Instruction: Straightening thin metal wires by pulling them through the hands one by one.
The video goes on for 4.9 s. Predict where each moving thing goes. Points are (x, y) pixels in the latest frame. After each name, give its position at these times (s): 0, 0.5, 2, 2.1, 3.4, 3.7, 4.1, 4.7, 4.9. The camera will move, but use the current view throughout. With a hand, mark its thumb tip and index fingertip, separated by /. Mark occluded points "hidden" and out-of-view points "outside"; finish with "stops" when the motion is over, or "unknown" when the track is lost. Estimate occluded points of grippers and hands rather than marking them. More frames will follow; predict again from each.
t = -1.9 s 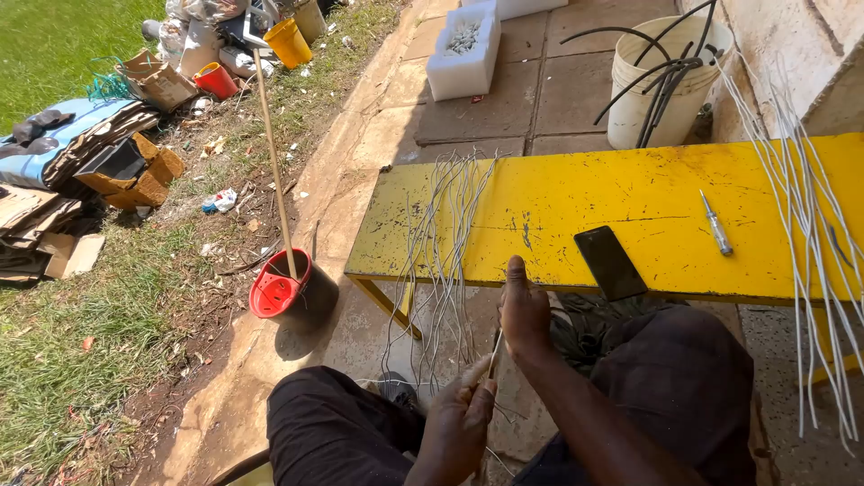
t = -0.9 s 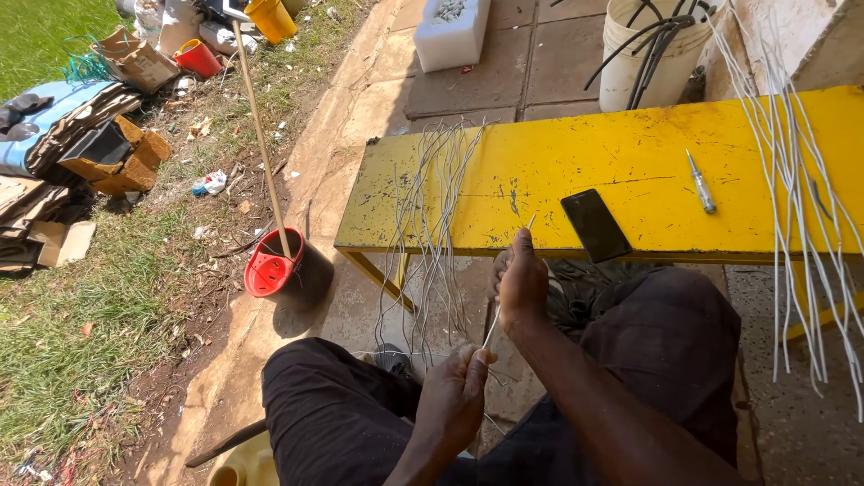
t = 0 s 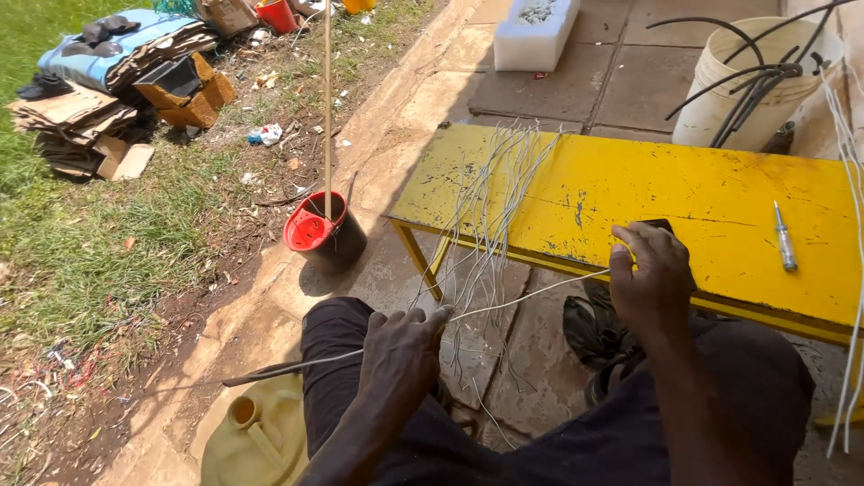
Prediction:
thin white wire: (456, 317) (751, 195) hidden hidden hidden hidden hidden hidden hidden
thin white wire: (491, 417) (491, 417) (491, 417) (491, 417) hidden hidden hidden (507, 222) (515, 211)
left hand: (436, 328)/(450, 310) (511, 271)/(507, 212) (403, 222)/(410, 228) (401, 222)/(409, 232) (401, 211)/(410, 214) (403, 210)/(411, 211) (413, 202)/(422, 203) (477, 222)/(496, 247) (490, 218)/(505, 231)
right hand: (619, 249)/(614, 229) (855, 373)/(845, 346) (535, 216)/(536, 218) (525, 218)/(526, 223) (506, 443)/(512, 439) (471, 471)/(477, 471) (468, 451)/(479, 456) (527, 162)/(522, 162) (553, 145)/(547, 149)

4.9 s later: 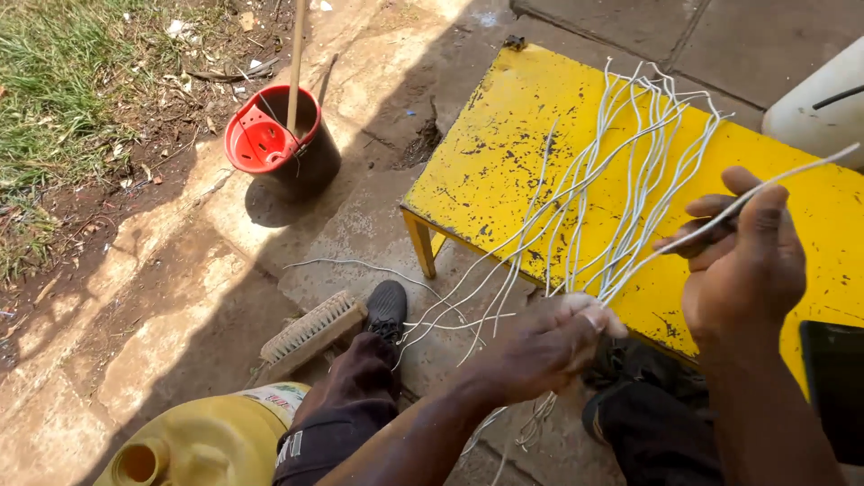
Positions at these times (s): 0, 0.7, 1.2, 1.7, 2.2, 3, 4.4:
thin white wire: (624, 279) (412, 240) (408, 242) (400, 261) (493, 269) (579, 267) (501, 277)
left hand: (597, 309)/(617, 333) (353, 134)/(378, 167) (366, 149)/(393, 150) (373, 149)/(398, 160) (499, 182)/(521, 200) (582, 279)/(567, 300) (410, 132)/(432, 155)
right hand: (760, 202)/(714, 184) (488, 322)/(480, 279) (480, 325)/(470, 285) unknown

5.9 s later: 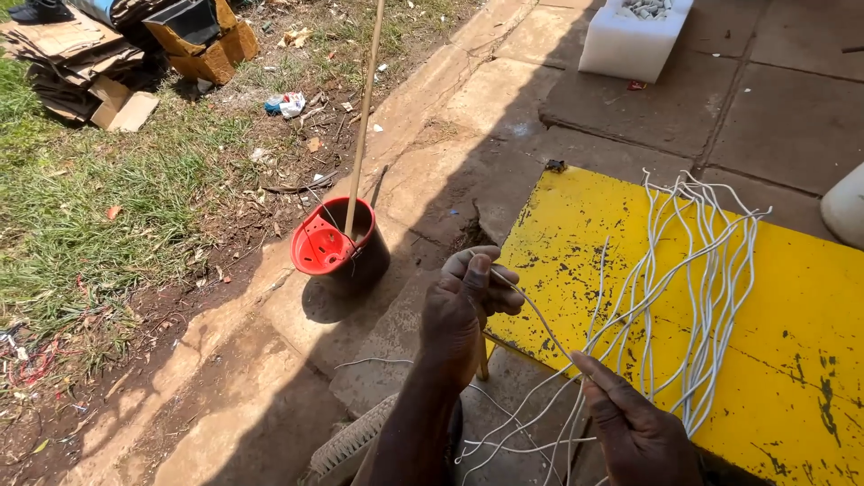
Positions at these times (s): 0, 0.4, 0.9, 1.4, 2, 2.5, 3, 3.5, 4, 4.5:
thin white wire: (567, 356) (569, 359) (586, 359) (589, 367) (599, 360) (592, 359) (592, 363) (593, 390) (621, 401) (616, 401)
left hand: (482, 261)/(493, 257) (503, 268)/(512, 262) (507, 264)/(530, 269) (510, 263)/(536, 288) (541, 281)/(552, 282) (570, 304)/(566, 278) (528, 268)/(558, 313) (482, 260)/(515, 293) (516, 275)/(537, 308) (507, 267)/(531, 296)
right hand: (587, 390)/(573, 357) (589, 394)/(573, 357) (607, 398)/(588, 360) (615, 403)/(589, 369) (623, 397)/(599, 361) (613, 390)/(593, 356) (614, 391)/(593, 357) (621, 428)/(601, 392) (651, 448)/(643, 411) (648, 453)/(634, 407)

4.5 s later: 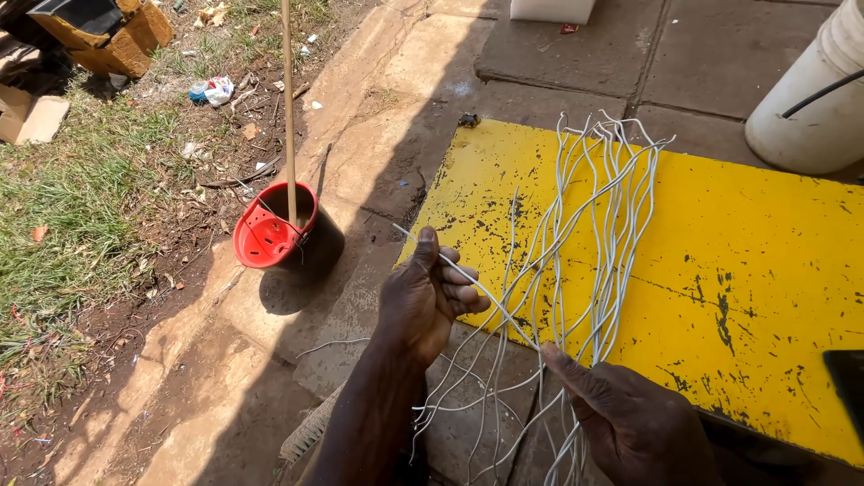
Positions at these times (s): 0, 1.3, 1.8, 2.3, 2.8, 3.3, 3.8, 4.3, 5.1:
thin white wire: (539, 350) (508, 352) (527, 339) (525, 350) (528, 352) (471, 344) (453, 338) (472, 351) (478, 349)
left hand: (426, 232)/(454, 258) (444, 243)/(459, 246) (406, 232)/(447, 260) (401, 234)/(435, 255) (403, 230)/(431, 251) (369, 227)/(406, 260) (361, 221)/(394, 250) (339, 230)/(385, 239) (344, 219)/(392, 229)
right hand: (571, 394)/(552, 353) (532, 406)/(518, 351) (550, 388)/(531, 337) (551, 400)/(532, 349) (556, 396)/(538, 345) (487, 396)/(480, 341) (463, 384)/(458, 333) (513, 399)/(493, 354) (511, 399)/(492, 345)

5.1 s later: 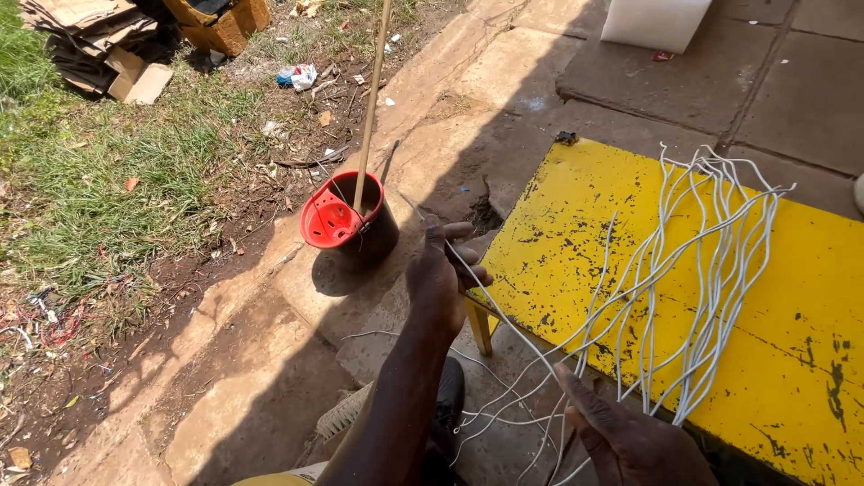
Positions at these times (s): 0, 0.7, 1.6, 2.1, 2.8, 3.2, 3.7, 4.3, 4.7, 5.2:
thin white wire: (551, 369) (529, 355) (588, 363) (631, 367) (740, 412) outside outside outside outside outside
left hand: (435, 218)/(478, 234) (448, 225)/(478, 276) (497, 236)/(527, 277) (601, 323)/(583, 307) (583, 367)/(582, 350) outside outside outside outside outside
right hand: (576, 426)/(565, 367) (538, 411)/(542, 354) (614, 421)/(602, 367) (663, 414)/(644, 367) (820, 479)/(786, 418) outside outside outside outside outside

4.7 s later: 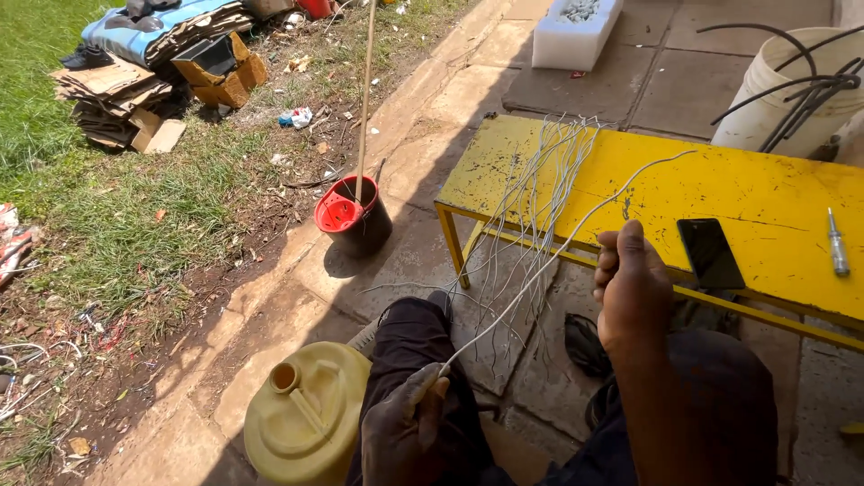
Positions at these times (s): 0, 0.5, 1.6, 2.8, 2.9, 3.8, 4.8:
thin white wire: (502, 316) (555, 338) (586, 338) (589, 359) (591, 359) (601, 342) (586, 334)
left hand: (446, 390)/(441, 368) (512, 384)/(524, 393) (546, 363)/(571, 406) (570, 401)/(588, 421) (570, 385)/(591, 414) (568, 377)/(574, 419) (576, 354)/(590, 351)
right hand: (639, 228)/(601, 234) (654, 243)/(627, 254) (667, 218)/(641, 246) (648, 221)/(632, 247) (650, 220)/(634, 247) (681, 215)/(651, 248) (677, 231)/(629, 233)

